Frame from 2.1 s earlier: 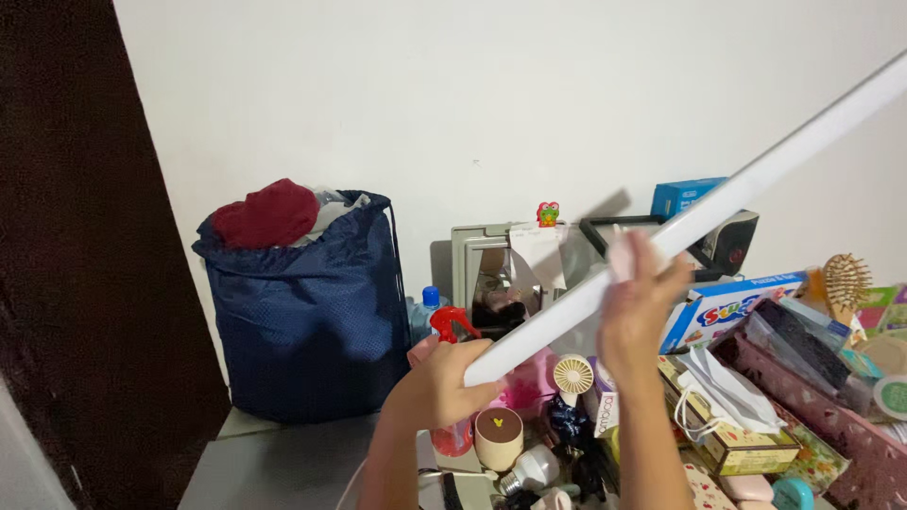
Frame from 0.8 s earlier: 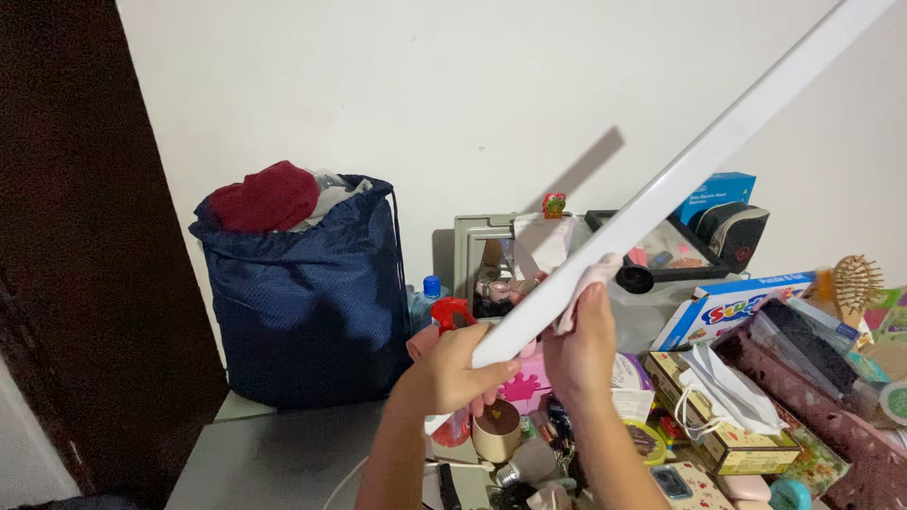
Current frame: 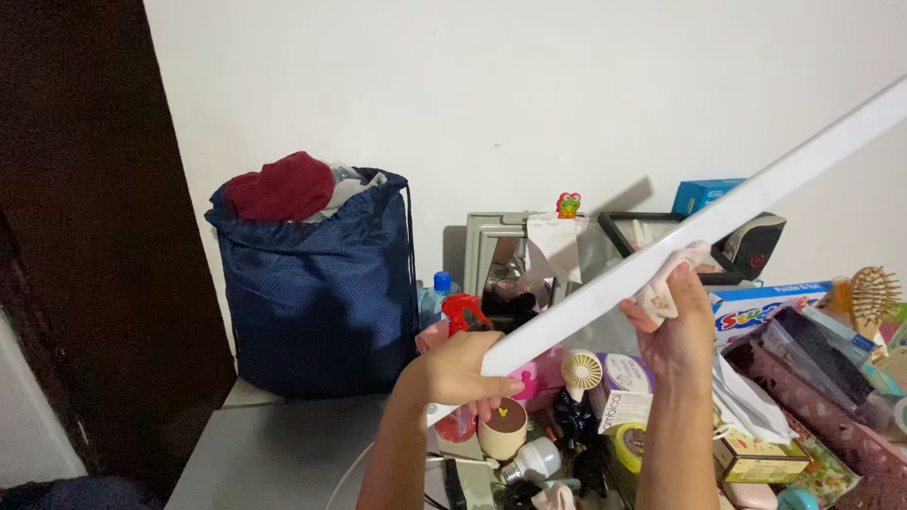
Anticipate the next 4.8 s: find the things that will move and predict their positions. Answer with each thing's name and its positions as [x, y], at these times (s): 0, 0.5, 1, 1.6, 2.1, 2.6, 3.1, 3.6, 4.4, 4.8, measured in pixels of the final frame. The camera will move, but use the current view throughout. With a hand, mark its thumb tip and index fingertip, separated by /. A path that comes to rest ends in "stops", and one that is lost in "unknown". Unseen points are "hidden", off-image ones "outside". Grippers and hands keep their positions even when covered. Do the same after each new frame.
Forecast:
long white LED light bar: [686, 241] [653, 215] [634, 206] [645, 202] [632, 202] [622, 212] [662, 251] [632, 200] [662, 262] [651, 213]
crumpled white cleaning wipe: [666, 280] [641, 277] [593, 275] [607, 285] [591, 277] [576, 274] [683, 262] [546, 313] [687, 271] [601, 285]
left hand: [518, 386]/[511, 373] [523, 367]/[515, 352] [517, 359]/[510, 342] [512, 361]/[507, 348] [515, 354]/[503, 340] [513, 359]/[500, 345] [524, 377]/[515, 360] [513, 362]/[505, 362] [505, 399]/[504, 387] [511, 375]/[506, 371]
right hand: [686, 264]/[653, 253] [655, 265]/[658, 248] [597, 283]/[604, 249] [612, 273]/[620, 279] [608, 290]/[590, 244] [593, 278]/[593, 251] [697, 263]/[691, 251] [556, 311]/[544, 300] [700, 266]/[695, 259] [612, 284]/[605, 274]

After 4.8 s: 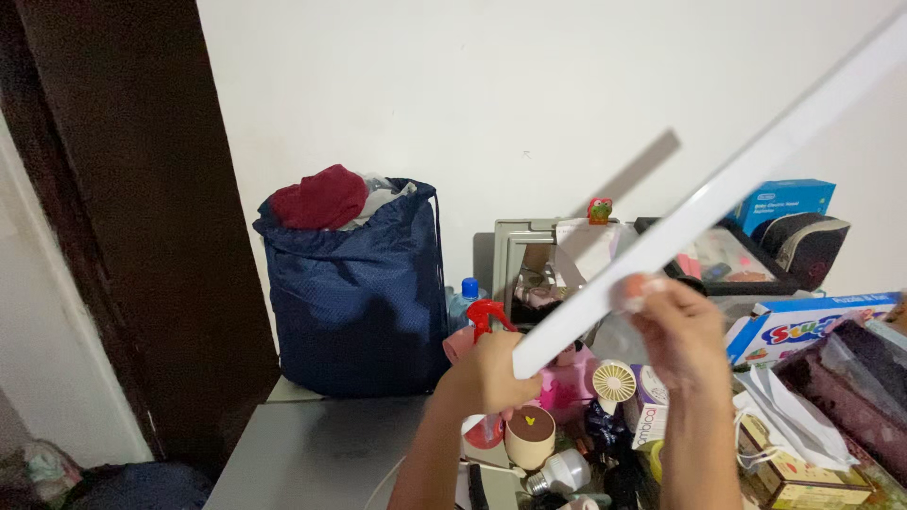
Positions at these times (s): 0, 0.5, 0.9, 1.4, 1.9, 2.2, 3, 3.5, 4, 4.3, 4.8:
long white LED light bar: [687, 221] [653, 216] [700, 275] [690, 258] [659, 220] [677, 247] [649, 212] [687, 240] [720, 246] [726, 242] [675, 223]
crumpled white cleaning wipe: [633, 295] [577, 309] [735, 284] [703, 272] [571, 281] [623, 264] [535, 291] [644, 274] [691, 273] [695, 269] [628, 269]
left hand: [538, 384]/[533, 379] [509, 377]/[508, 374] [511, 402]/[506, 393] [523, 386]/[516, 370] [531, 372]/[522, 364] [541, 382]/[535, 363] [540, 361]/[534, 351] [562, 380]/[554, 367] [573, 360]/[587, 363] [563, 350]/[578, 369] [561, 327]/[583, 357]
right hand: [646, 294]/[638, 284] [591, 306]/[585, 297] [754, 275]/[752, 263] [714, 268]/[736, 259] [572, 303]/[581, 272] [624, 281]/[633, 253] [541, 313]/[547, 283] [640, 279]/[650, 253] [685, 275]/[696, 253] [691, 273]/[701, 250] [630, 284]/[632, 260]

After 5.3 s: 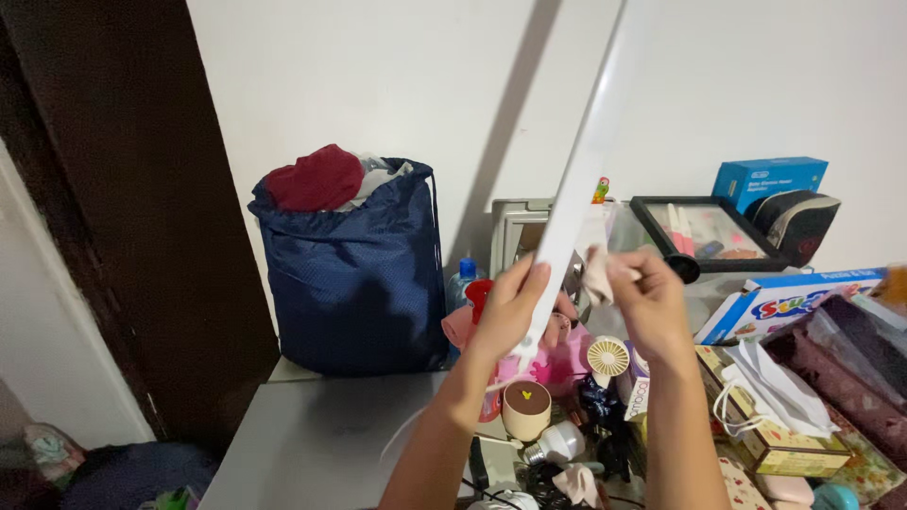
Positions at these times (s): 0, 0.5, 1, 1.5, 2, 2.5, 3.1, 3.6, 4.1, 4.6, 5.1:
long white LED light bar: [584, 167] [575, 75] [535, 54] [485, 74] [531, 145] [582, 175] [564, 196] [546, 199] [540, 200] [538, 205] [541, 209]
crumpled white cleaning wipe: [601, 273] [514, 381] [532, 435] [570, 302] [585, 213] [604, 246] [584, 306] [577, 303] [570, 307] [569, 318] [602, 428]
left hand: [543, 268]/[564, 265] [559, 175]/[578, 177] [528, 145]/[540, 139] [477, 148]/[494, 142] [532, 222]/[542, 211] [567, 291]/[563, 285] [562, 347]/[560, 321] [558, 347]/[549, 327] [554, 349]/[539, 304] [546, 350]/[524, 289] [529, 353]/[531, 310]
right hand: [608, 270]/[602, 261] [488, 388]/[477, 376] [505, 430]/[492, 425] [563, 271]/[548, 282] [590, 163]/[562, 180] [557, 201]/[555, 192] [551, 281]/[547, 271] [547, 273]/[551, 263] [543, 272]/[547, 267] [540, 285]/[553, 282] [571, 442]/[567, 424]

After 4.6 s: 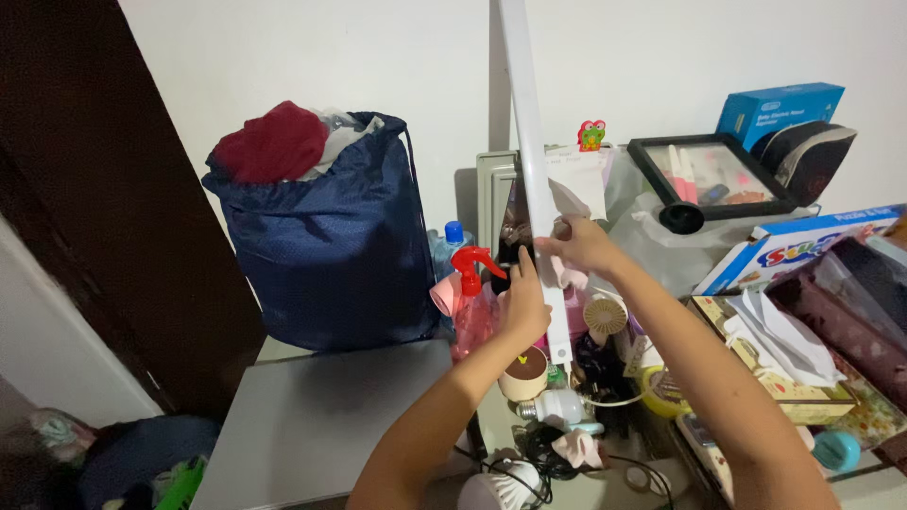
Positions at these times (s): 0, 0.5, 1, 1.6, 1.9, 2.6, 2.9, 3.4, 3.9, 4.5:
crumpled white cleaning wipe: [570, 275] [608, 388] [621, 388] [644, 387] [643, 350] [641, 262] [640, 223] [588, 266] [567, 269] [607, 222]
white LED bulb with black cord: [499, 489] [499, 489] outside [540, 401] [564, 274] [573, 260] [552, 250] [571, 246] [543, 243] [550, 247]
left hand: [546, 311]/[520, 248] [529, 317]/[528, 271] [533, 311]/[542, 297] [549, 285]/[568, 286] [525, 262]/[557, 249] [572, 271]/[575, 238] [547, 259]/[557, 236] [560, 257]/[580, 242] [528, 244]/[528, 215] [549, 256]/[537, 212]
right hand: [538, 242]/[552, 237] [576, 404]/[571, 384] [546, 500]/[501, 471] [589, 408]/[553, 378] [590, 320]/[574, 295] [617, 316]/[603, 288] [648, 236]/[646, 218] [609, 226]/[636, 226] [577, 282]/[571, 256] [609, 228]/[629, 207]

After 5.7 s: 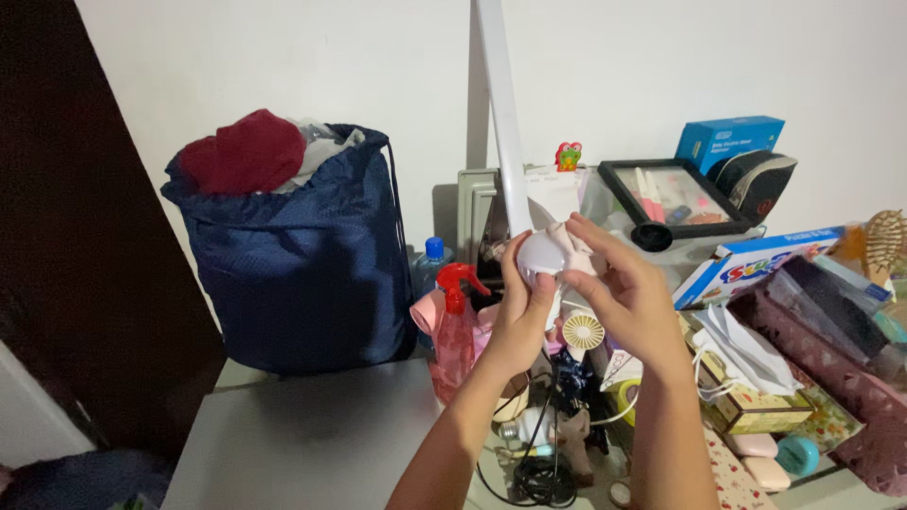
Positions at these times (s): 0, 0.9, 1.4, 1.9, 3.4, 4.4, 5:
crumpled white cleaning wipe: [572, 252] [579, 244] [553, 258] [558, 243] [543, 251] [573, 240] [551, 245]
white LED bulb with black cord: [541, 264] [546, 277] [522, 270] [532, 273] [520, 270] [542, 269] [525, 264]
left hand: [545, 274]/[527, 234] [538, 272]/[546, 256] [505, 262]/[530, 263] [511, 265]/[542, 258] [510, 265]/[527, 257] [507, 270]/[535, 256] [492, 263]/[535, 274]
right hand: [568, 278]/[574, 229] [580, 261]/[577, 228] [546, 288]/[552, 234] [567, 256]/[556, 230] [558, 275]/[546, 239] [584, 250]/[570, 222] [560, 266]/[557, 232]

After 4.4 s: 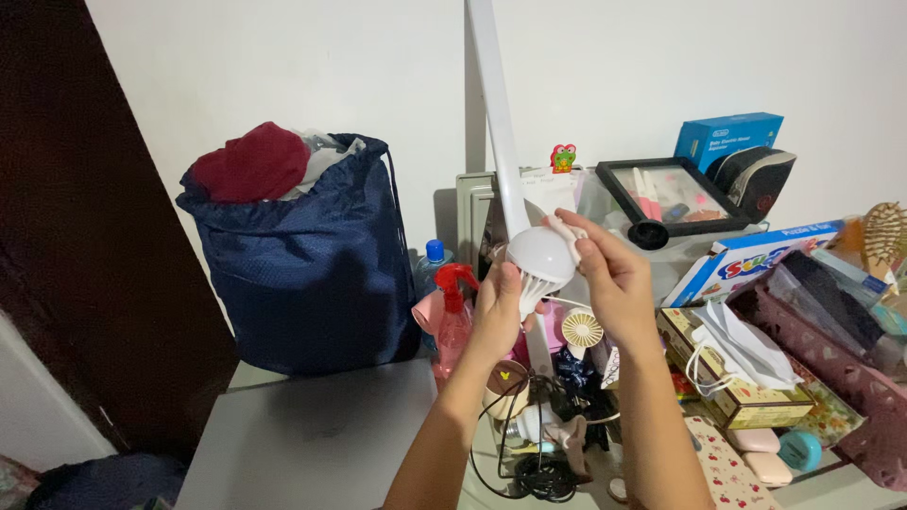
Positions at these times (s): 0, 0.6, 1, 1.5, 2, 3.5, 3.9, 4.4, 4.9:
crumpled white cleaning wipe: [567, 234] [545, 239] [535, 235] [549, 230] [561, 253] [578, 248] [561, 262] [579, 249] [551, 281]
white LED bulb with black cord: [539, 264] [522, 259] [516, 254] [517, 248] [510, 247] [524, 253] [518, 251] [514, 250] [509, 250]
left hand: [504, 264]/[533, 251] [490, 259]/[533, 269] [487, 257]/[533, 257] [495, 254]/[518, 242] [487, 250]/[486, 217] [492, 257]/[503, 225] [486, 253]/[500, 223] [480, 251]/[495, 222] [477, 253]/[491, 224]
right hand: [577, 243]/[563, 217] [554, 260]/[550, 227] [544, 268]/[537, 230] [561, 250]/[558, 218] [574, 267]/[561, 243] [585, 261]/[573, 233] [566, 280]/[556, 248] [580, 262]/[581, 219] [566, 291]/[539, 263]

